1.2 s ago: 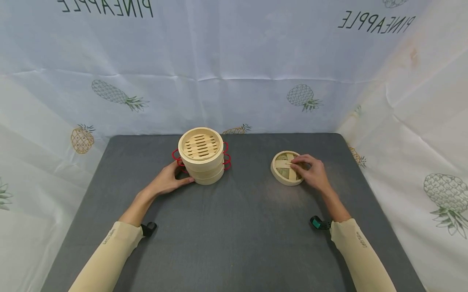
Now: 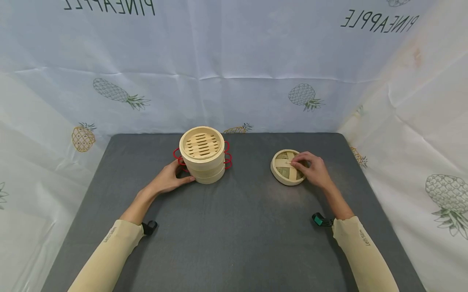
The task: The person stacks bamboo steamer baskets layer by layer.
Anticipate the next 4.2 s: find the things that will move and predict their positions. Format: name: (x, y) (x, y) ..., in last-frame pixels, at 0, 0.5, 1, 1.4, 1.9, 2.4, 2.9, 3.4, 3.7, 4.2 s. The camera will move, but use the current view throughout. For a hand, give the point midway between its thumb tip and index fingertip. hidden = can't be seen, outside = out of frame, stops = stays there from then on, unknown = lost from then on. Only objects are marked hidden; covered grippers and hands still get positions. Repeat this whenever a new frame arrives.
round bamboo steamer lid: (289, 166) (288, 162) (285, 156) (284, 150) (279, 142) (273, 140) (266, 136) (255, 133) (248, 132) (237, 130)
right hand: (294, 164) (293, 160) (291, 153) (290, 147) (285, 139) (280, 135) (270, 131) (259, 128) (252, 128) (241, 126)

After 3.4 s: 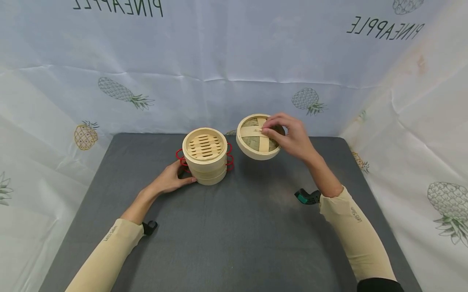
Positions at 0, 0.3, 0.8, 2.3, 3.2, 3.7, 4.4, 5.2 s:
round bamboo steamer lid: (259, 135) (252, 135) (241, 133) (207, 135) (202, 139) stops
right hand: (263, 131) (257, 130) (245, 128) (207, 130) (202, 135) (202, 135) (206, 134) (237, 140)

